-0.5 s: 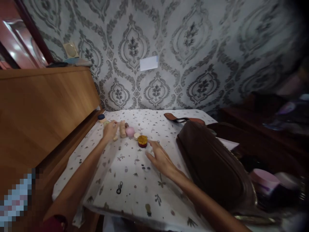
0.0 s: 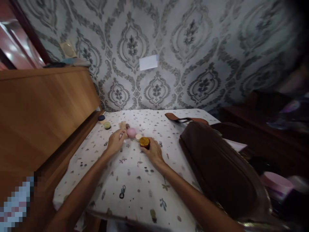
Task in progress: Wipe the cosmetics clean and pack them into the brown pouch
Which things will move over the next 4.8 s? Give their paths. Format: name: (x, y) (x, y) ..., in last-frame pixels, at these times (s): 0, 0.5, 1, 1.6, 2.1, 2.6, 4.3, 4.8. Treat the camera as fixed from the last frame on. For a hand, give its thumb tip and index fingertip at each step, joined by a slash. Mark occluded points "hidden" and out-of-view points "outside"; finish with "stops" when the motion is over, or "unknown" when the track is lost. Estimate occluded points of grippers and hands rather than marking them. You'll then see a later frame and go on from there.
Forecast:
white wipe: hidden hidden hidden (129, 160) hidden hidden (134, 160) (140, 140)
amber jar with gold lid: (144, 142) (143, 143) (144, 143) (138, 146) (143, 143) stops
small jar with pale green lid: (107, 126) (107, 125) (109, 129) (132, 143) (133, 144) (128, 141) (130, 138) (130, 138)
peach jar with navy lid: (101, 119) (101, 119) (101, 119) (101, 119) (101, 119) (101, 119) (127, 146) (133, 143)
left hand: (123, 133)/(124, 132) (111, 126)/(107, 123) (112, 130)/(111, 125) (135, 144)/(137, 139) (135, 148)/(134, 140) (132, 145)/(130, 139) (139, 144)/(136, 139) (140, 134)/(141, 137)
right hand: (142, 147)/(144, 140) (142, 146)/(144, 138) (141, 146)/(145, 137) (133, 153)/(136, 137) (141, 152)/(145, 136) (143, 153)/(143, 138) (133, 160)/(137, 143) (141, 153)/(143, 142)

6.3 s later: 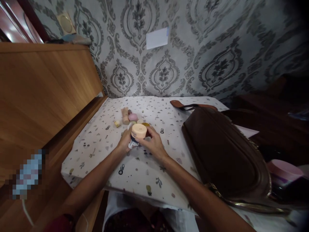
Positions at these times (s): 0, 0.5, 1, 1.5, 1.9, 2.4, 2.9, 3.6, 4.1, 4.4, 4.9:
white wipe: hidden hidden (131, 129) (140, 138) (130, 128) (133, 142) (168, 117) (233, 127) (229, 128) stops
peach jar with navy lid: (139, 133) (139, 139) (139, 135) (146, 137) (134, 141) (140, 136) (257, 140) outside (287, 113) (264, 116) (238, 119)
right hand: (135, 138)/(139, 128) (136, 143)/(135, 130) (134, 141)/(137, 128) (137, 139)/(140, 131) (130, 148)/(133, 135) (137, 142)/(137, 129) (201, 149)/(223, 117) outside (263, 123)/(263, 108) unknown

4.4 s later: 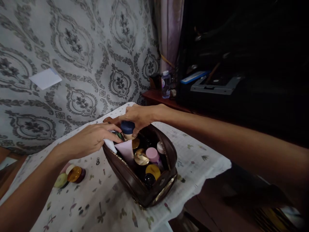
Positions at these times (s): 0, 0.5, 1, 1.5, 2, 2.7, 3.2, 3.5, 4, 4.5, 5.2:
white wipe: (110, 145) (110, 145) (111, 145) (110, 146) (110, 146) (112, 144) (79, 141) (64, 171) (41, 204) (44, 200) hidden
peach jar with navy lid: (125, 123) (124, 127) (113, 114) (115, 119) (120, 127) stops
left hand: (99, 139)/(122, 145) (99, 138)/(120, 144) (100, 138)/(120, 144) (97, 140)/(120, 144) (96, 142)/(119, 145) (104, 137)/(122, 137) (79, 139)/(92, 127) (64, 166)/(76, 153) (41, 206)/(46, 197) (36, 206)/(46, 195) (61, 158)/(57, 156)

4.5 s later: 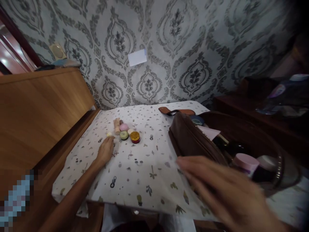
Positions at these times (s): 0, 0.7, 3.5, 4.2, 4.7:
white wipe: (115, 140) hidden hidden (110, 134) (137, 144)
left hand: (112, 141)/(116, 138) (123, 121)/(121, 119) (112, 124)/(113, 122) (113, 135)/(114, 132) (139, 143)/(139, 146)
right hand: (189, 175)/(174, 163) (139, 164)/(133, 163) (144, 187)/(138, 187) (137, 171)/(133, 170) (136, 150)/(133, 153)

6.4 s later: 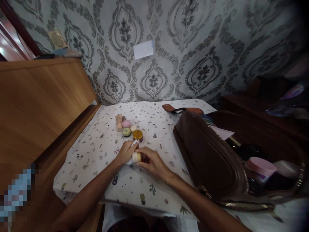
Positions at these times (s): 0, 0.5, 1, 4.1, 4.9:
white wipe: (131, 155) (130, 147) hidden (157, 161) (165, 169)
small cream-yellow jar: (137, 157) (141, 150) (142, 154) stops
small pink cosmetic bottle: (124, 119) (124, 119) hidden (142, 165) hidden
left hand: (140, 140)/(136, 151) (134, 131)/(133, 140) (128, 117)/(125, 114) (164, 159)/(161, 163) (168, 168)/(165, 163)
right hand: (136, 163)/(133, 152) (139, 154)/(138, 144) (140, 158)/(140, 150) (158, 176)/(156, 168) (158, 188)/(150, 175)

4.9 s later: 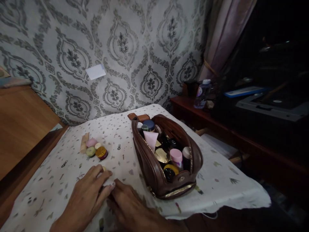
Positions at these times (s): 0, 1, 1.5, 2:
white wipe: (109, 182) (101, 174) (104, 173) (96, 197)
left hand: (109, 181)/(112, 175) (104, 164)/(108, 160) (105, 165)/(113, 166) (99, 183)/(108, 179)
right hand: (108, 204)/(102, 192) (104, 186)/(106, 180) (102, 184)/(102, 185) (103, 182)/(109, 183)

